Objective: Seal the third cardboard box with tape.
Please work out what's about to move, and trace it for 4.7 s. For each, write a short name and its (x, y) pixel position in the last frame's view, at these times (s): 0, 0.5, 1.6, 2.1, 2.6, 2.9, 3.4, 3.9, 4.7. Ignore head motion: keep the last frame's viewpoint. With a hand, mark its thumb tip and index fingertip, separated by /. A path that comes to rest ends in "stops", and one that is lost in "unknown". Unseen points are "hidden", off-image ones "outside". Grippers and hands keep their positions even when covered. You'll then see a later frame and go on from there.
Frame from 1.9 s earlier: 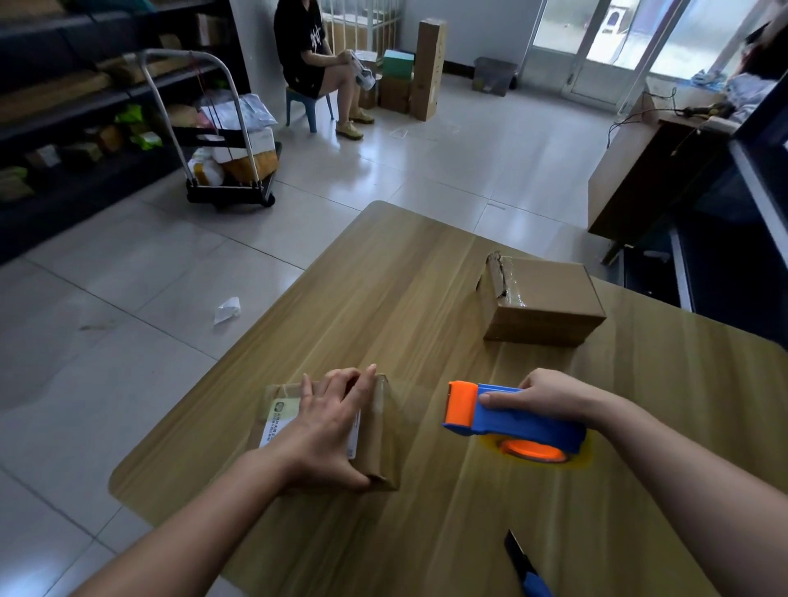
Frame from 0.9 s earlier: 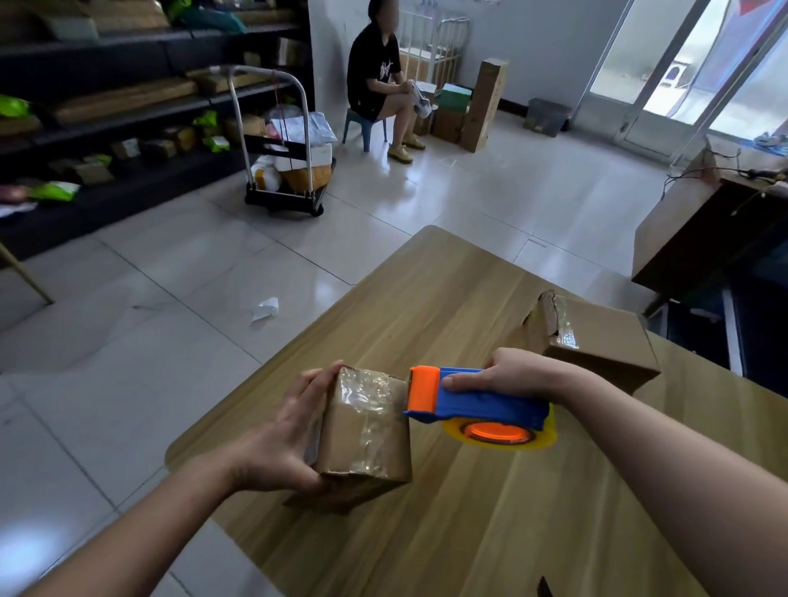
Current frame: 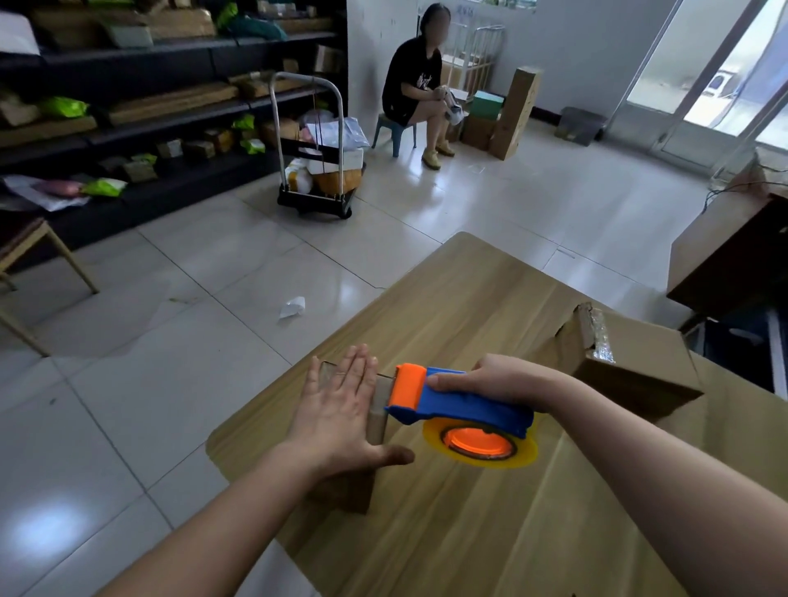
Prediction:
small cardboard box with white label: (347, 443) (346, 447) (361, 441) (351, 441) (409, 448) (422, 466) (411, 489) (423, 497) (422, 493)
orange and blue tape dispenser: (463, 412) (496, 429) (454, 425) (517, 456) (556, 465) (569, 471) (577, 484) (570, 471) (570, 471)
left hand: (415, 453)/(374, 350) (416, 459)/(379, 352) (423, 456)/(380, 352) (399, 437)/(377, 352) (425, 428)/(402, 354) (404, 457)/(395, 377) (382, 413)/(379, 398) (425, 426)/(413, 409) (431, 421)/(410, 403)
right hand: (426, 378)/(462, 399) (458, 392)/(497, 422) (415, 394)/(461, 406) (474, 414)/(521, 440) (520, 452)/(553, 469) (524, 475)/(559, 482) (499, 436)/(528, 449) (432, 422)/(430, 439) (440, 411)/(450, 442)

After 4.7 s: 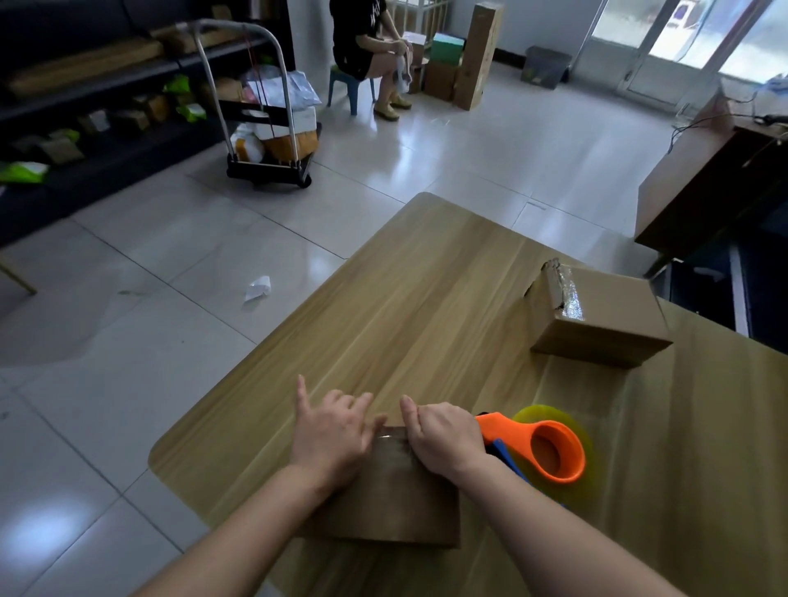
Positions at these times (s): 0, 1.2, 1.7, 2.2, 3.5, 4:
small cardboard box with white label: (387, 485) (388, 388) stops
left hand: (388, 411)/(370, 389) (330, 353)/(328, 349) (378, 383)/(373, 344) (388, 386)/(376, 346) (355, 380)/(325, 372) (332, 380)/(333, 385)
right hand: (402, 395)/(416, 424) (432, 340)/(438, 361) (404, 370)/(421, 338) (396, 377)/(411, 340) (425, 379)/(429, 372) (442, 383)/(430, 380)

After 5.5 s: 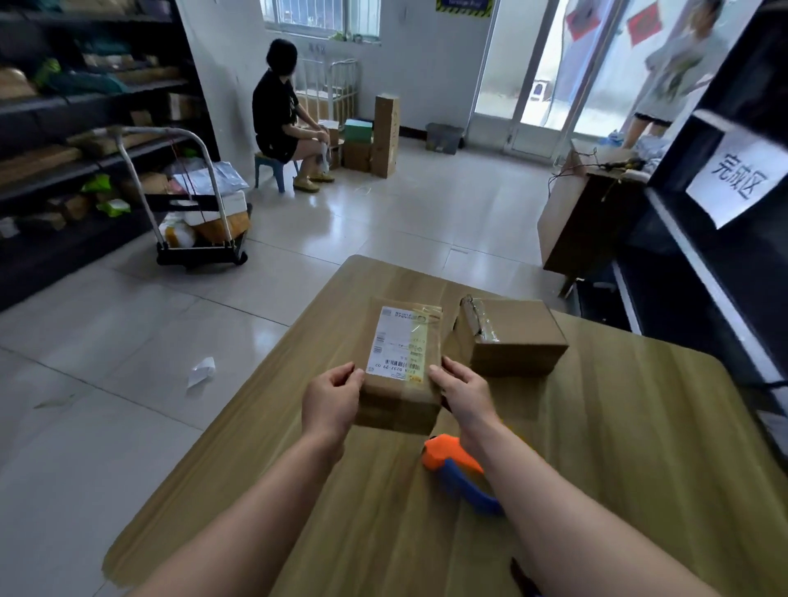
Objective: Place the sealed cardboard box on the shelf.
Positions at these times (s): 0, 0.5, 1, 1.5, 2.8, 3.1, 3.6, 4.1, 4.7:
small cardboard box with white label: (401, 363) (553, 342) outside hidden hidden hidden hidden hidden hidden
left hand: (358, 369)/(351, 362) (507, 331)/(500, 324) outside unknown
right hand: (431, 370)/(439, 359) (596, 344)/(596, 338) outside unknown

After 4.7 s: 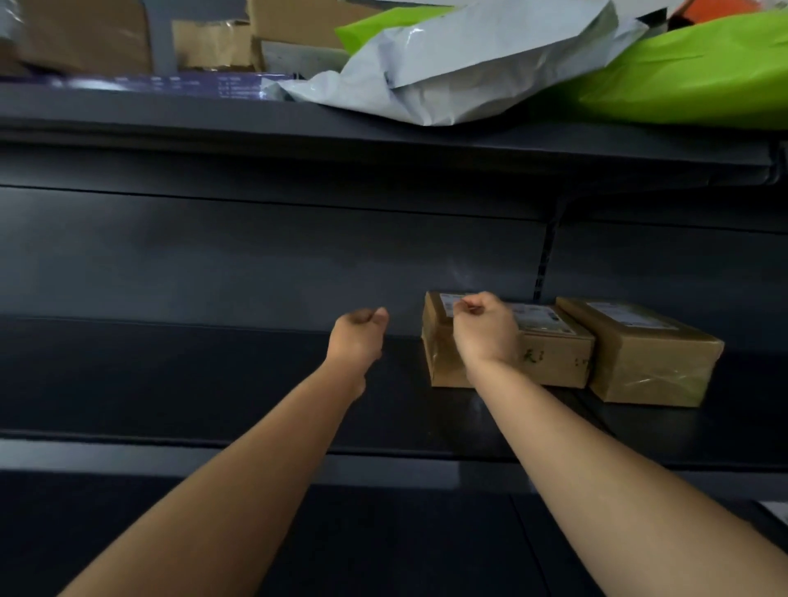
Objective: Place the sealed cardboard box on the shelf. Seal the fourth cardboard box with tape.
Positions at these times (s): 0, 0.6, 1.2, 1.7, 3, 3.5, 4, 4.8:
left hand: (380, 311)/(386, 317) (188, 334)/(205, 345) outside unknown
right hand: (463, 299)/(458, 298) (283, 314)/(279, 322) outside outside unknown

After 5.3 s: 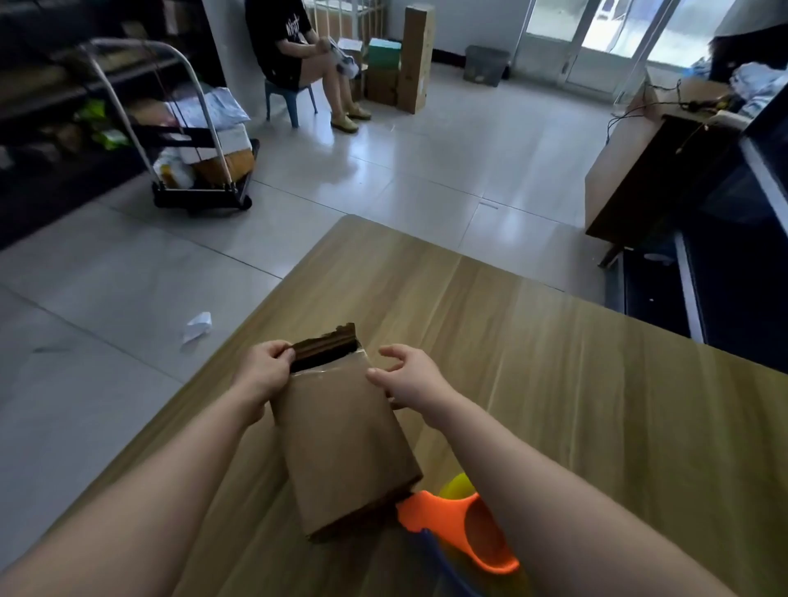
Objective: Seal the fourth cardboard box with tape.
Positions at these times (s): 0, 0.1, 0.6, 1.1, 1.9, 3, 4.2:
plain cardboard box with torn flap: (345, 437) (339, 442) (321, 462) (315, 437) (302, 442) (257, 560) (257, 565)
left hand: (291, 346)/(302, 350) (287, 354)/(299, 357) (263, 370)/(277, 373) (234, 366)/(246, 371) (207, 383)/(223, 384) (238, 441)/(248, 438) (234, 422)/(244, 412)
right hand: (363, 371)/(376, 351) (350, 376)/(362, 357) (339, 395)/(341, 376) (326, 371)/(325, 359) (396, 469)/(390, 476) (295, 427)/(290, 425) (315, 423)/(328, 420)

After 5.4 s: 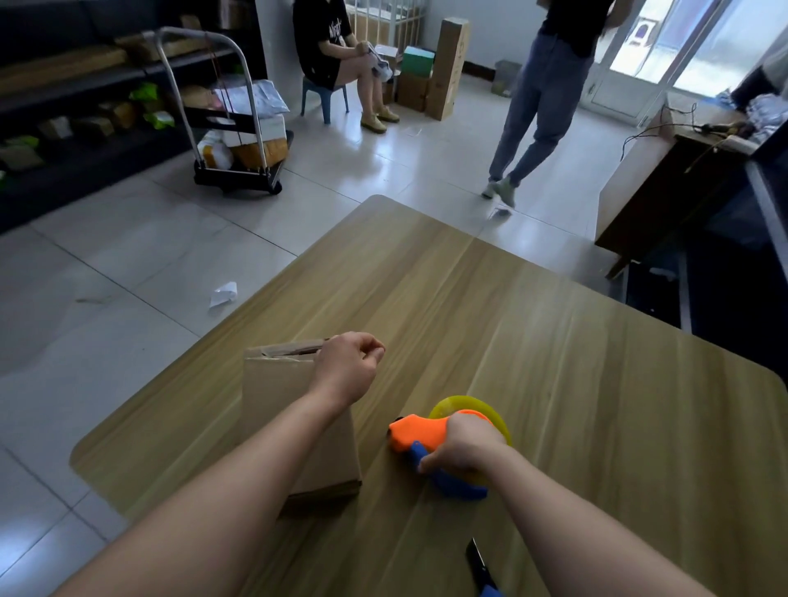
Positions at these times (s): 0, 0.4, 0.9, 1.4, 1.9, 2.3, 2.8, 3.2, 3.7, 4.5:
orange and blue tape dispenser: (448, 446) (437, 403) (420, 362) (403, 347) (388, 335) (424, 338) (446, 344) stops
left hand: (380, 349)/(383, 352) (387, 343)/(397, 353) (360, 306)/(366, 331) (329, 308)/(325, 318) (296, 304)/(295, 316) (226, 330)/(227, 346) (239, 343)/(237, 357) (248, 340)/(245, 353) (252, 341)/(250, 351) (255, 347)/(234, 372)
right hand: (417, 467)/(450, 450) (428, 398)/(444, 402) (384, 328)/(416, 359) (356, 316)/(393, 340) (338, 305)/(379, 322) (364, 318)/(409, 325) (385, 325)/(427, 329) (395, 323)/(438, 329) (396, 325)/(437, 328) (391, 331)/(435, 330)

